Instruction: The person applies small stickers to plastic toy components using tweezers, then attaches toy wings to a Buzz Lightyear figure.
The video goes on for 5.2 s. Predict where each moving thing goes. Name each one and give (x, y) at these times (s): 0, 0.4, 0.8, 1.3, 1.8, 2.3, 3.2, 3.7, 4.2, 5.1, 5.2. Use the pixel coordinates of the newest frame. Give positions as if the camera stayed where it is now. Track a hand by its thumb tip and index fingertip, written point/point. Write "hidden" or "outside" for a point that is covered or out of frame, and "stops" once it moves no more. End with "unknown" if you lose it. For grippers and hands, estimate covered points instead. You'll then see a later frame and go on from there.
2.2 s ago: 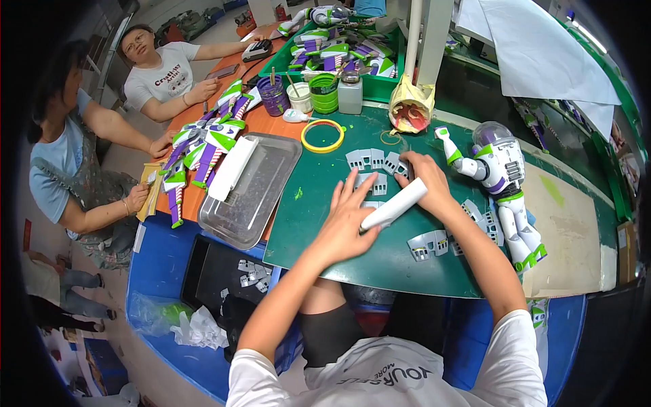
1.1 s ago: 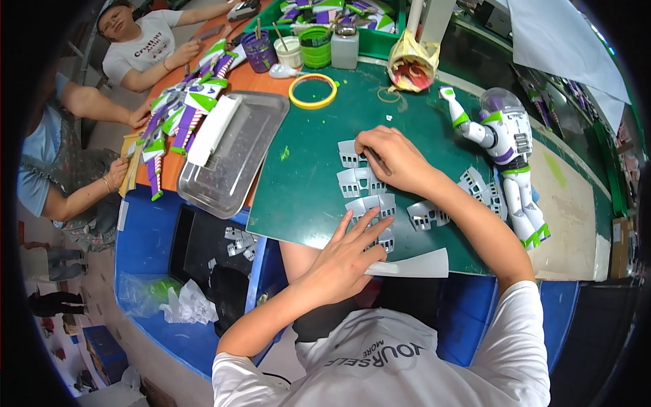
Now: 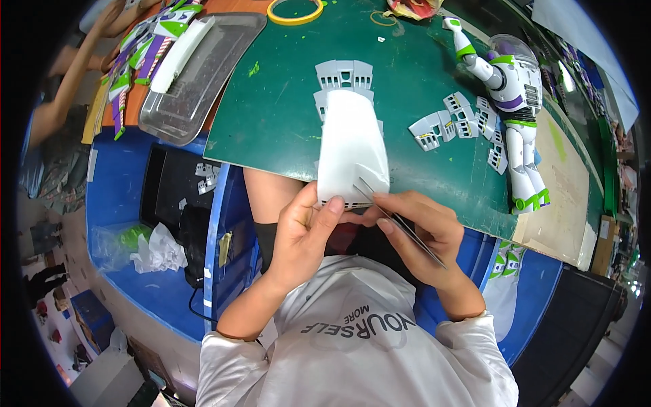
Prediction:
metal tweezers: (401, 224) (409, 251) (404, 248) (423, 229) (401, 196) (395, 188) (399, 186) (433, 174) (414, 226) (416, 259) (416, 257)
nearly empty white sticker sheet: (353, 151) (331, 158) (335, 152) (372, 261) (368, 215) (368, 213) (367, 214) (373, 217) (359, 174) (329, 174) (329, 174)
gray vented plastic toy part: (353, 174) (353, 174) (353, 174) (353, 174) (359, 168) (358, 165) (359, 166) (353, 165) (360, 165) (372, 165) (372, 165)
left hand: (336, 197)/(349, 175) (333, 213)/(342, 202) (330, 216)/(338, 207) (331, 263)/(329, 257) (336, 228)/(330, 235) (336, 226)/(337, 223) (334, 225)/(333, 224) (340, 230)/(330, 231) (335, 213)/(329, 196) (348, 223)/(323, 194) (349, 223)/(321, 193)
right hand: (378, 222)/(374, 196) (377, 244)/(369, 224) (376, 240)/(369, 231) (405, 232)/(398, 219) (386, 195)/(379, 185) (382, 189)/(374, 180) (385, 185)/(376, 176) (422, 170)/(416, 158) (398, 230)/(392, 219) (390, 263)/(386, 246) (389, 260)/(387, 245)

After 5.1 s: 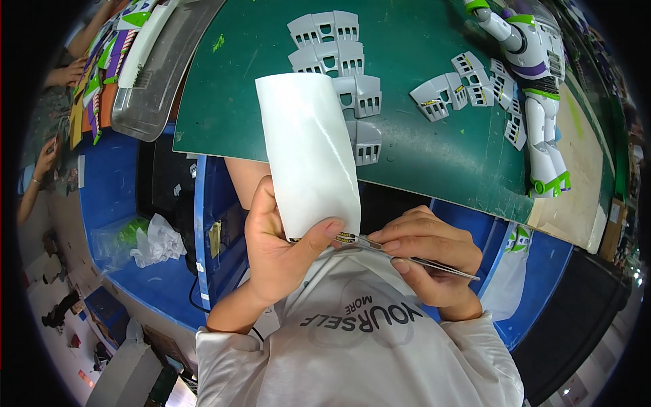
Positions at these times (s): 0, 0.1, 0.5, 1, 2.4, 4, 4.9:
metal tweezers: (419, 259) (420, 257) (458, 191) (436, 169) (442, 165) (427, 249) (417, 277)
nearly empty white sticker sheet: (310, 158) (309, 157) (386, 275) (397, 226) (395, 214) (322, 135) (325, 139)
gray vented plastic toy part: (363, 142) (363, 142) (363, 142) (343, 142) (339, 154) (496, 144) (496, 144)
left hand: (336, 217)/(304, 182) (337, 216)/(302, 181) (338, 238)/(341, 230) (347, 214)/(344, 217) (346, 207)/(341, 213) (343, 200)/(341, 182) (315, 177)/(332, 179)
right hand: (388, 261)/(382, 245) (388, 258)/(383, 244) (438, 186)/(429, 175) (415, 168)/(406, 157) (421, 158)/(412, 147) (392, 249)/(392, 227) (372, 268)/(364, 265)

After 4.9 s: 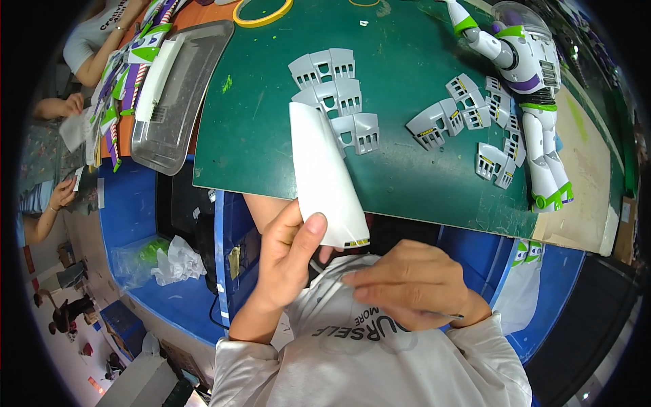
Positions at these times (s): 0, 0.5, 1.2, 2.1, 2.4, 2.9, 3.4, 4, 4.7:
metal tweezers: (412, 300) (443, 205) (402, 199) (403, 199) (404, 200) (405, 199) (424, 181) (409, 243) (413, 270)
nearly empty white sticker sheet: (328, 177) (377, 215) (371, 232) (372, 233) (372, 233) (368, 231) (386, 226) (322, 178) (309, 172)
gray vented plastic toy part: (351, 133) (347, 136) (365, 180) (366, 179) (366, 179) (364, 179) (356, 176) (370, 173) (370, 173)
left hand: (320, 213)/(336, 213) (330, 226)/(325, 220) (341, 243)/(330, 256) (340, 243)/(334, 254) (340, 243)/(334, 253) (336, 242)/(339, 238) (348, 242)/(340, 244) (345, 244)/(329, 199) (339, 236)/(321, 189)
right hand: (372, 292)/(363, 290) (427, 202)/(416, 190) (385, 202)/(376, 190) (385, 200)/(376, 187) (385, 201)/(375, 188) (382, 198)/(373, 185) (406, 175)/(400, 159) (384, 251)/(372, 233) (391, 270)/(378, 259)

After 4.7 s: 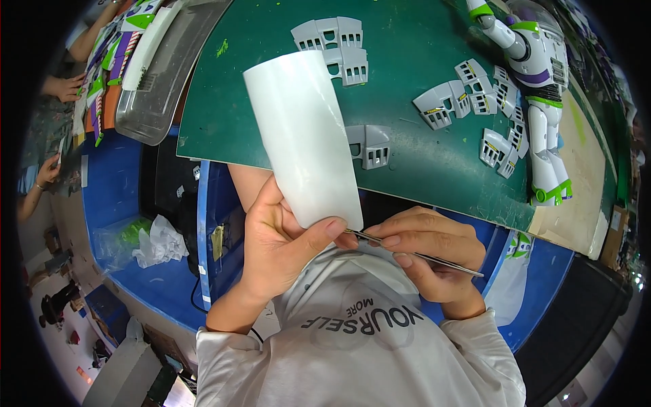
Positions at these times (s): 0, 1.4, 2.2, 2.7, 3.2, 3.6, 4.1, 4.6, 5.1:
metal tweezers: (417, 254) (431, 189) (428, 188) (499, 166) (426, 190) (186, 38) (188, 27) (175, 24) (206, 18)
nearly empty white sticker sheet: (307, 142) (392, 238) (391, 237) (415, 228) (203, 103) (188, 50) (173, 54) (166, 39) hidden
gray vented plastic toy part: (364, 147) (343, 168) (339, 169) (353, 154) (412, 132) (445, 154) stops
left hand: (338, 214)/(319, 162) (348, 220)/(342, 229) (343, 219)/(338, 227) (352, 231)/(352, 222) (183, 160)/(171, 157) (174, 92)/(169, 87) (159, 70)/(141, 50) (153, 49)/(150, 48) (153, 86)/(152, 71)
right hand: (391, 254)/(381, 241) (412, 183)/(402, 172) (404, 181)/(397, 167) (497, 155)/(486, 133) (408, 168)/(404, 150) (201, 74)/(180, 59) (192, 35)/(192, 33) (185, 34)/(187, 32) (203, 30)/(204, 21)

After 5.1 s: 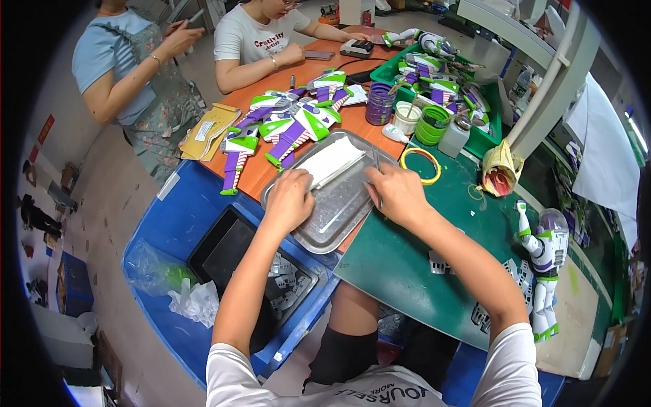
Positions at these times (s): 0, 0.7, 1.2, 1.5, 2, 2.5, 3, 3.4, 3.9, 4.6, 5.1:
metal tweezers: (378, 178) (464, 239) (467, 245) (481, 271) (472, 315) (458, 239) (488, 347) (460, 358) (463, 358) stops
full sheet of yellow and black stickers: hidden (324, 167) (394, 244) (425, 282) (409, 310) (406, 328) (417, 335) (428, 341) (430, 350) stops
gray vented plastic toy part: (439, 264) (439, 264) (439, 264) (439, 264) (439, 264) (436, 258) (443, 302) stops
gray vented plastic toy part: (451, 238) (451, 238) (451, 238) (451, 238) (451, 238) (445, 238) (442, 277) stops
left hand: (306, 193)/(308, 178) (301, 176)/(304, 176) (344, 250)/(349, 247) (381, 282)/(380, 265) (398, 299)/(396, 286) (402, 315)/(406, 301) (412, 324)/(418, 316) (421, 333)/(428, 324) (426, 337)/(429, 335) (425, 342)/(423, 343) (426, 343)/(426, 347)
right hand: (372, 185)/(376, 179) (445, 246)/(449, 233) (439, 251)/(435, 222) (459, 268)/(453, 264) (447, 319)/(456, 309) (441, 248)/(449, 227) (483, 346)/(466, 316) (443, 355)/(446, 334) (442, 358)/(449, 343) (441, 360)/(447, 348) (443, 361)/(449, 352)

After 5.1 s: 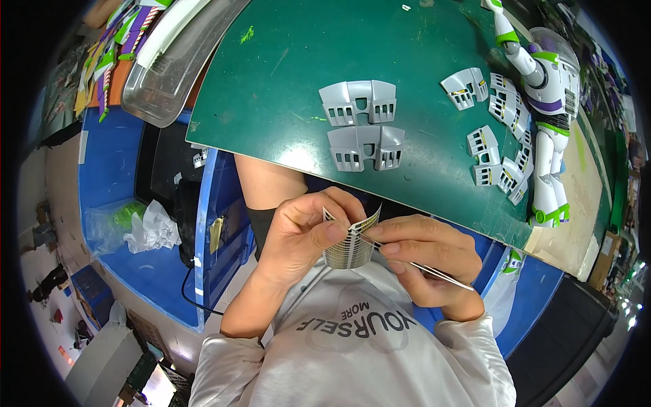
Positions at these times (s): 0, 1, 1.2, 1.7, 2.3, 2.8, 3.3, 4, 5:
metal tweezers: (417, 265) (427, 254) (440, 217) (418, 176) (417, 168) (418, 168) (417, 167) (450, 213) (442, 240)
full sheet of yellow and black stickers: (349, 240) (358, 235) (322, 203) (286, 205) (286, 207) (286, 208) (285, 206) (352, 221) (354, 244)
left hand: (335, 226)/(343, 231) (356, 239)/(364, 223) (349, 224)/(357, 220) (351, 216)/(346, 218) (352, 216)/(350, 216) (353, 218)/(353, 213) (353, 215)/(353, 210) (349, 216)/(354, 210) (369, 229)/(376, 218)
right hand: (379, 257)/(379, 246) (395, 252)/(391, 242) (424, 213)/(418, 201) (397, 175)/(391, 164) (402, 166)/(394, 161) (401, 168)/(394, 161) (401, 165)/(395, 159) (445, 215)/(436, 198) (416, 243)/(413, 231)

